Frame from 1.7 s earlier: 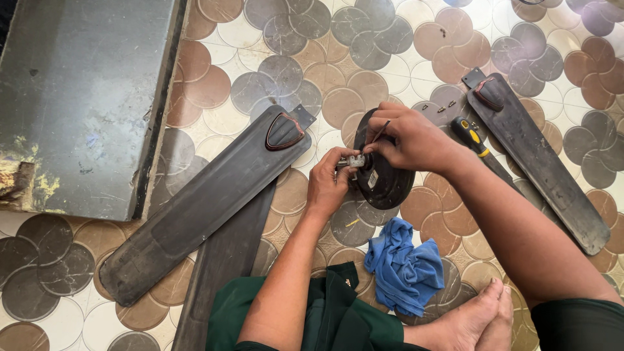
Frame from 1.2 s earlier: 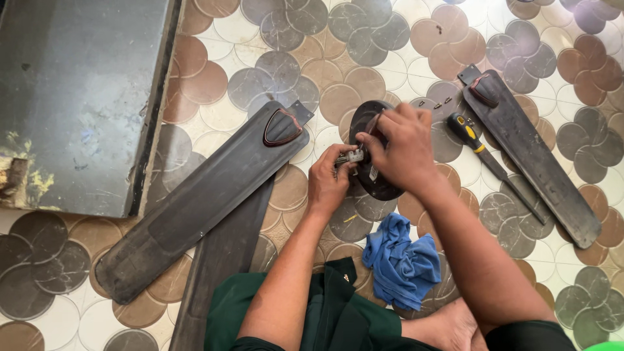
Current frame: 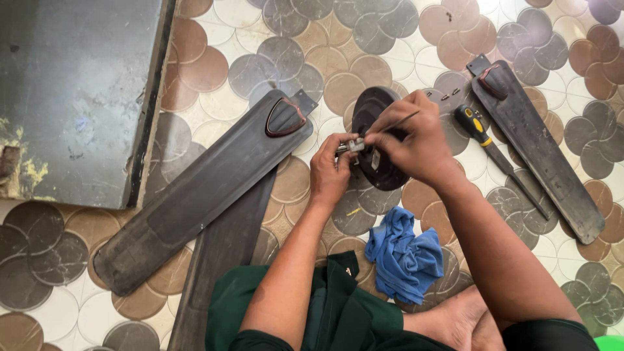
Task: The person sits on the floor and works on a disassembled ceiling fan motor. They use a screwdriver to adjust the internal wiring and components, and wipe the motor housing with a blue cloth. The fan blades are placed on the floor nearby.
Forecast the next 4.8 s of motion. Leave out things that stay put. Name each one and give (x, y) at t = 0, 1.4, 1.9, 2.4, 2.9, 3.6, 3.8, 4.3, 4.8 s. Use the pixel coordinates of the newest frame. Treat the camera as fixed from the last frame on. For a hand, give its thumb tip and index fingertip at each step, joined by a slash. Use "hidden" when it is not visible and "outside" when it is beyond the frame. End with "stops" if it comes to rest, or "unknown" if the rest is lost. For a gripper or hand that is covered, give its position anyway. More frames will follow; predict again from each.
small thin screwdriver: (392, 126) (382, 133) (386, 131) (390, 125) (390, 127) (376, 134) (379, 123) (385, 122) (397, 133)
right hand: (370, 141)/(374, 134) (361, 141)/(376, 143) (359, 141)/(374, 143) (370, 141)/(376, 138) (367, 145)/(377, 140) (367, 147)/(375, 141) (368, 145)/(376, 136) (364, 143)/(380, 139) (381, 150)/(386, 145)

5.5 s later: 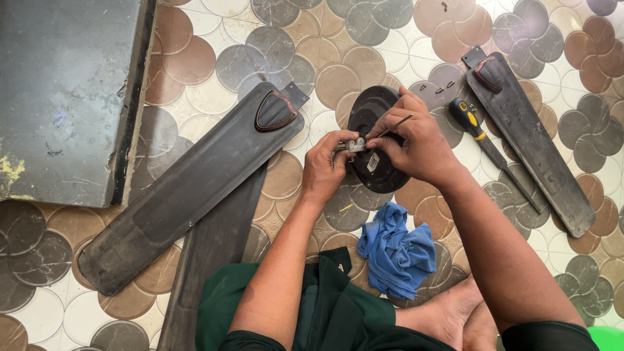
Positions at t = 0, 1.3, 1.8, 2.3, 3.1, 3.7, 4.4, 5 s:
round black ceiling fan motor: (377, 139) (378, 133) (355, 163) (356, 159) (353, 158) stops
small thin screwdriver: (392, 129) (439, 155) hidden hidden hidden hidden hidden hidden
left hand: (347, 151)/(355, 135) (354, 147)/(352, 131) (374, 155)/(370, 140) (356, 168)/(351, 144) (343, 151)/(346, 135) (349, 176)/(355, 135) (341, 152)/(342, 152) (351, 167)/(354, 151)
right hand: (373, 144)/(376, 138) (426, 160)/(432, 167) (440, 139)/(432, 141) (374, 159)/(380, 143) (368, 165)/(374, 151) (371, 164)/(372, 145) (334, 178)/(368, 168) (377, 177)/(376, 167)

